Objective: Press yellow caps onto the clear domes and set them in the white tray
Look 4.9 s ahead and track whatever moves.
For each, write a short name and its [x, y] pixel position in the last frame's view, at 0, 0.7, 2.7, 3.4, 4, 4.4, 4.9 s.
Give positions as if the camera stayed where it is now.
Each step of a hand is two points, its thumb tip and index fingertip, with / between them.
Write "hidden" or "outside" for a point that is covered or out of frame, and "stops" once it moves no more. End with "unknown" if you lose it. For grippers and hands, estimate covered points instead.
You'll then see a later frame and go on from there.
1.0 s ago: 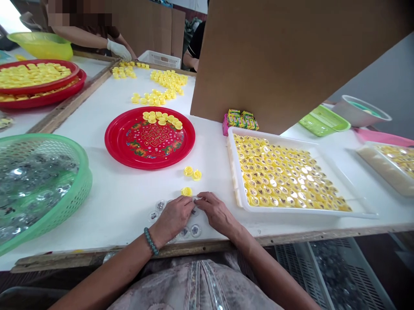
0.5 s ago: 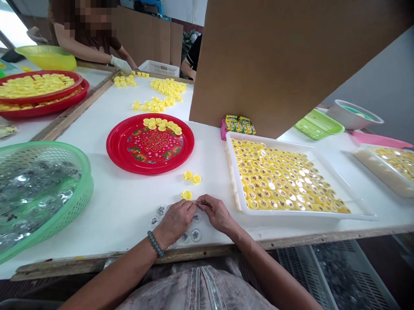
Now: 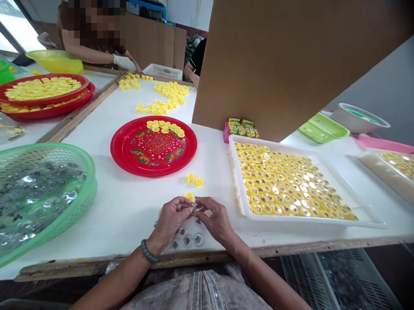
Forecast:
yellow cap: [190, 197] [188, 198] [283, 148] hidden hidden hidden hidden
clear plastic dome: hidden hidden hidden [199, 222] [199, 222] [200, 214] [201, 204]
right hand: [194, 213]/[194, 201] [194, 207]/[191, 197] [279, 148]/[280, 146] [278, 148]/[275, 138] [204, 211]/[199, 214] [203, 224]/[198, 223] [204, 202]/[202, 207]

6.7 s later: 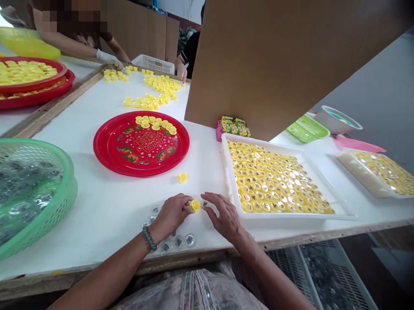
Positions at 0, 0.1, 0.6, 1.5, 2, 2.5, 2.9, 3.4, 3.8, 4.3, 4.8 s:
yellow cap: [195, 206] [196, 206] [196, 207] [199, 205] [197, 208] [215, 197] [243, 164] hidden hidden hidden hidden
clear plastic dome: [205, 204] [203, 206] [196, 205] [199, 204] [197, 207] [216, 195] [243, 164] hidden hidden hidden hidden
clear plastic dome: hidden hidden hidden hidden hidden hidden hidden hidden hidden [199, 197] [190, 196]
left hand: [193, 208]/[196, 204] [192, 206]/[196, 203] [191, 201]/[199, 200] [198, 204]/[199, 201] [202, 204]/[198, 205] [197, 200]/[191, 193] [195, 197]/[188, 194] [185, 189]/[182, 187] [179, 187]/[179, 187] [194, 197]/[197, 195] [189, 192]/[189, 197]
right hand: [208, 207]/[202, 196] [206, 208]/[199, 200] [202, 206]/[192, 205] [209, 215]/[200, 201] [202, 216]/[199, 206] [224, 200]/[221, 194] [244, 168]/[243, 165] [240, 173]/[237, 165] [191, 226]/[179, 224] [203, 197]/[199, 196] [191, 202]/[188, 189]

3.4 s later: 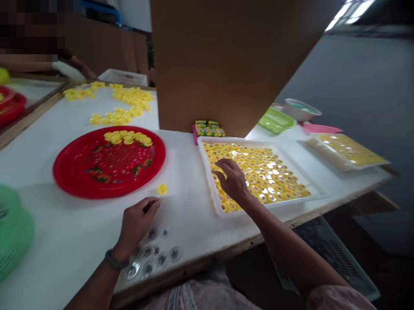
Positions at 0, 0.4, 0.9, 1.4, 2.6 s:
yellow cap: [162, 189] [162, 189] [162, 189] [162, 189] [171, 209]
clear plastic dome: hidden hidden [175, 208] [165, 210] [166, 208]
left hand: [159, 202]/[159, 201] [154, 202]/[156, 202] [168, 209]/[174, 207] [163, 205]/[165, 211] [169, 212]/[170, 194]
right hand: [214, 175]/[210, 168] [171, 241]/[158, 243] [178, 207]/[175, 207] [167, 215]/[162, 202] [173, 209]/[164, 211]

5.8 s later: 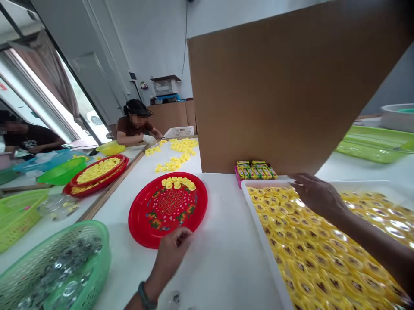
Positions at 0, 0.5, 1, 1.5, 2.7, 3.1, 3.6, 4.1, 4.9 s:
bunch of yellow caps: [178, 183] [178, 183] [178, 183] [179, 184] [178, 191] [177, 188] [203, 239] [204, 246] [204, 248]
left hand: [194, 236]/[193, 236] [175, 190]/[172, 176] [179, 187]/[177, 178] [179, 188]/[178, 179] [179, 193]/[177, 186] [178, 189]/[177, 182] [204, 244]/[200, 230] [206, 259]/[199, 237] [178, 242]/[179, 231]
right hand: [294, 184]/[286, 176] [188, 186]/[191, 179] [179, 185]/[182, 179] [181, 187]/[185, 182] [181, 191]/[180, 187] [180, 188]/[179, 183] [209, 242]/[208, 236] [206, 253]/[206, 238] [172, 184]/[173, 181]

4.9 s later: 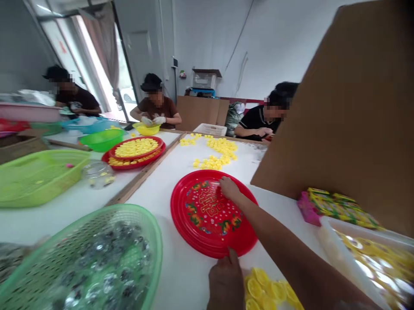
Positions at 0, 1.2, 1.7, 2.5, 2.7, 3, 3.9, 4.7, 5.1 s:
yellow cap: hidden [214, 215] outside outside outside outside outside outside outside
round red patterned tray: [213, 212] [191, 202] [189, 199] stops
left hand: [231, 266]/[229, 250] [211, 246]/[204, 242] [238, 269]/[228, 267] outside outside outside outside outside outside
right hand: [217, 187]/[217, 183] [220, 213]/[213, 209] outside outside outside outside outside outside outside

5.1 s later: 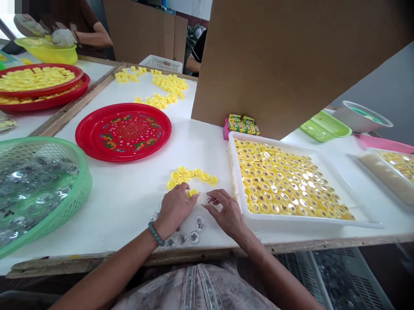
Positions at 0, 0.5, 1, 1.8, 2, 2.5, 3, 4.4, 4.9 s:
yellow cap: [193, 193] [196, 201] [196, 202] [197, 206] [202, 204] [260, 163] hidden hidden hidden
clear plastic dome: [210, 200] [210, 206] [196, 199] [196, 204] [201, 203] hidden hidden hidden hidden
clear plastic dome: [200, 222] [200, 222] [200, 222] [200, 222] [200, 222] [200, 222] [200, 222] [202, 222] [191, 210]
left hand: [197, 194]/[191, 190] [190, 206]/[203, 192] [191, 201]/[197, 188] [200, 200]/[196, 192] [200, 202]/[193, 187] [195, 206]/[191, 202] [195, 216]/[200, 213] [196, 215]/[199, 215] [192, 208]/[191, 207]
right hand: [206, 206]/[206, 197] [209, 211]/[204, 201] [200, 204]/[194, 201] [198, 205]/[197, 204] [208, 208]/[207, 205] [260, 166]/[261, 161] [209, 230]/[202, 225] [204, 228]/[199, 218] [194, 216]/[195, 201]

